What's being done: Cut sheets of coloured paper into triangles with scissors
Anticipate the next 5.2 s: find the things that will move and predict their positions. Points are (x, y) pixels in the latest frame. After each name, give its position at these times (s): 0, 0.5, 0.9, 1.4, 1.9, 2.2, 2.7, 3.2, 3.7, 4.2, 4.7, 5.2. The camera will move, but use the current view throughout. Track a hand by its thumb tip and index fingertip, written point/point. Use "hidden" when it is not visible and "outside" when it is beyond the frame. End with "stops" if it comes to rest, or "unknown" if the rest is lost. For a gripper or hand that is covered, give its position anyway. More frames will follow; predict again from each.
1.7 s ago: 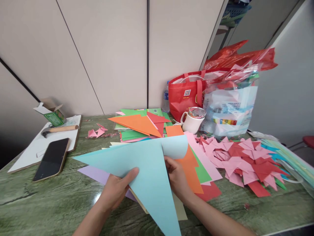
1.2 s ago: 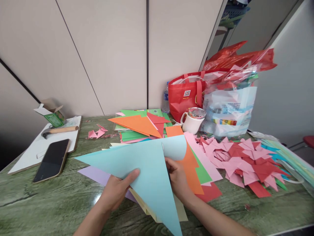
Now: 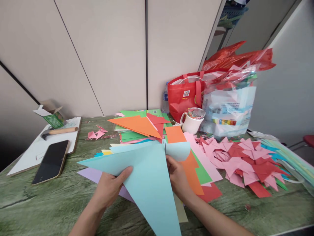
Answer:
black-handled scissors: (166, 152) (166, 152) (166, 152) (166, 155) (166, 163) (167, 162) (174, 166) (172, 157) (215, 93) (203, 161) (175, 176) (168, 175)
light blue paper triangle: (144, 172) (144, 172) (144, 172) (144, 172) (141, 170) (128, 147) (130, 119) stops
light blue paper strip: (178, 151) (178, 151) (177, 151) (177, 151) (178, 151) (180, 156) (180, 156) (165, 178) (192, 122) (178, 162) (170, 156) (166, 154)
light blue creased paper sheet: (123, 148) (123, 148) (123, 148) (123, 148) (123, 148) (123, 148) (123, 148) (123, 148) (123, 148) (123, 148) (144, 163) (108, 132)
left hand: (130, 166)/(128, 155) (130, 166)/(130, 159) (131, 166)/(130, 158) (131, 166)/(128, 155) (128, 162)/(124, 150) (118, 144)/(116, 141) (126, 121)/(127, 125) (129, 170)/(141, 164) (133, 172)/(141, 171) (133, 172)/(141, 171) (126, 164)/(135, 163) (99, 142)/(109, 146)
right hand: (158, 171)/(157, 162) (158, 170)/(157, 163) (158, 170)/(157, 163) (159, 171)/(159, 167) (160, 168)/(159, 167) (159, 160)/(158, 157) (166, 161)/(168, 154) (166, 156)/(169, 149) (199, 93)/(207, 82) (194, 160)/(194, 153) (174, 185)/(165, 172) (170, 178)/(162, 170)

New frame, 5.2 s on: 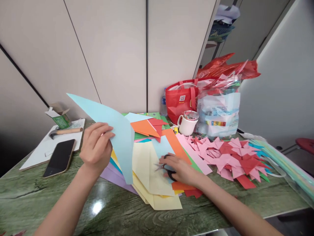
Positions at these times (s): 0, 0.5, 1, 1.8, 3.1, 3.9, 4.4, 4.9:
black-handled scissors: (166, 168) (170, 163) (173, 153) (172, 145) (172, 149) (158, 161) stops
light blue paper strip: (164, 151) (167, 156) (172, 148) stops
light blue creased paper sheet: (115, 128) (118, 127) (145, 132) (139, 127) (152, 120) (150, 124) stops
left hand: (109, 135)/(117, 138) (115, 138)/(124, 141) (130, 133)/(138, 131) (140, 140)/(136, 130) (148, 135)/(144, 130) (146, 134)/(144, 125) (149, 135)/(146, 126) (148, 135)/(146, 128)
right hand: (168, 171)/(160, 164) (170, 167)/(166, 160) (165, 147)/(160, 145) (163, 145)/(165, 140) (160, 150)/(164, 146) (152, 165)/(150, 159) stops

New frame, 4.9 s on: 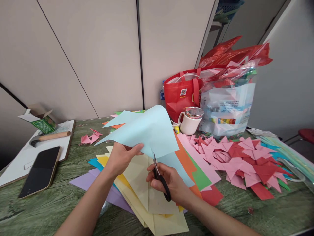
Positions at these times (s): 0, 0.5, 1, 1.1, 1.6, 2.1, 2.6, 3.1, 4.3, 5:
light blue creased paper sheet: (146, 131) (147, 131) (147, 131) (147, 131) (147, 131) (150, 134) (149, 133) (149, 133) (150, 138) (150, 138)
left hand: (144, 143)/(141, 133) (144, 143)/(140, 130) (144, 143)/(140, 129) (144, 143)/(140, 129) (144, 143)/(142, 134) (148, 146)/(147, 135) (148, 145)/(147, 138) (148, 146)/(147, 137) (150, 153)/(151, 157) (151, 153)/(152, 157)
right hand: (150, 185)/(149, 173) (150, 183)/(149, 173) (149, 183)/(150, 174) (149, 183)/(150, 175) (150, 180)/(151, 176) (150, 183)/(150, 171) (150, 181)/(151, 174) (151, 178)/(152, 175) (152, 180)/(160, 174) (152, 177)/(161, 176)

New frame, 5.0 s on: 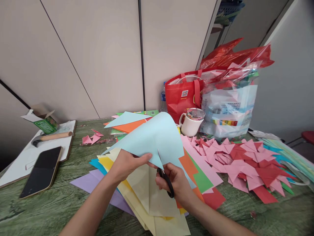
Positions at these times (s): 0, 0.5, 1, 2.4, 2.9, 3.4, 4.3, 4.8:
black-handled scissors: (164, 174) (164, 174) (165, 175) (160, 180) (162, 182) (169, 175) (169, 174) (170, 183)
light blue creased paper sheet: (151, 139) (153, 140) (153, 141) (133, 126) (145, 133) (150, 137) (152, 139) (152, 138)
left hand: (152, 154)/(153, 158) (154, 157)/(154, 161) (154, 158)/(155, 162) (138, 143)/(137, 135) (146, 151)/(143, 136) (153, 156)/(151, 143) (154, 156)/(152, 146) (154, 156)/(152, 146)
right hand: (153, 179)/(162, 177) (152, 181)/(158, 174) (153, 180)/(158, 174) (154, 191)/(153, 174) (156, 190)/(150, 161) (155, 181)/(155, 170) (155, 180)/(156, 172) (155, 181)/(157, 175)

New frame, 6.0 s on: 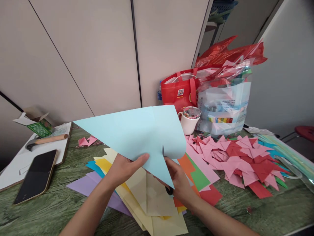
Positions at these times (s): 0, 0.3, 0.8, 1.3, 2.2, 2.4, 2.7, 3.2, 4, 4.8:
black-handled scissors: (166, 165) (165, 165) (169, 188) (169, 189) (166, 154) (166, 154) (166, 154) (166, 152) (166, 151) (159, 171)
light blue creased paper sheet: (140, 134) (140, 135) (141, 136) (141, 137) (145, 139) (145, 139) (145, 139) (145, 138) (138, 136) (130, 154)
left hand: (148, 153)/(147, 148) (147, 155)/(146, 152) (147, 156)/(147, 156) (149, 158)/(149, 156) (151, 161)/(151, 161) (151, 161)/(151, 162) (152, 161)/(152, 164) (155, 161)/(154, 165) (144, 153)/(143, 150) (133, 171)/(132, 163)
right hand: (153, 177)/(153, 164) (154, 177)/(155, 169) (156, 176)/(154, 171) (156, 177)/(155, 169) (153, 180)/(156, 163) (153, 179)/(156, 165) (154, 176)/(156, 167) (153, 174)/(155, 166) (155, 173)/(155, 158) (151, 187)/(149, 173)

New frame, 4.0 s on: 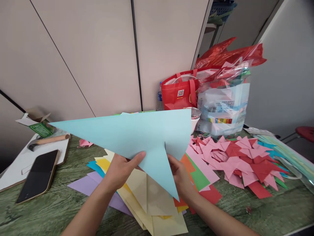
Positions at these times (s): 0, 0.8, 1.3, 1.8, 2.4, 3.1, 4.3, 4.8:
black-handled scissors: (166, 151) (159, 170) (158, 168) (159, 170) (160, 172) (158, 162) stops
light blue creased paper sheet: (138, 136) (131, 154) (131, 154) (131, 154) (132, 155) (134, 157) (136, 161) (137, 160)
left hand: (144, 152)/(144, 150) (134, 171)/(133, 163) (135, 171)/(134, 165) (135, 172)/(134, 163) (135, 173)/(135, 163) (130, 168)/(125, 153) (131, 169)/(127, 157) (132, 170)/(127, 157)
right hand: (155, 172)/(155, 158) (151, 186)/(149, 173) (153, 186)/(150, 173) (149, 184)/(148, 173) (149, 182)/(147, 174) (150, 182)/(147, 170) (151, 180)/(149, 170) (152, 180)/(151, 173)

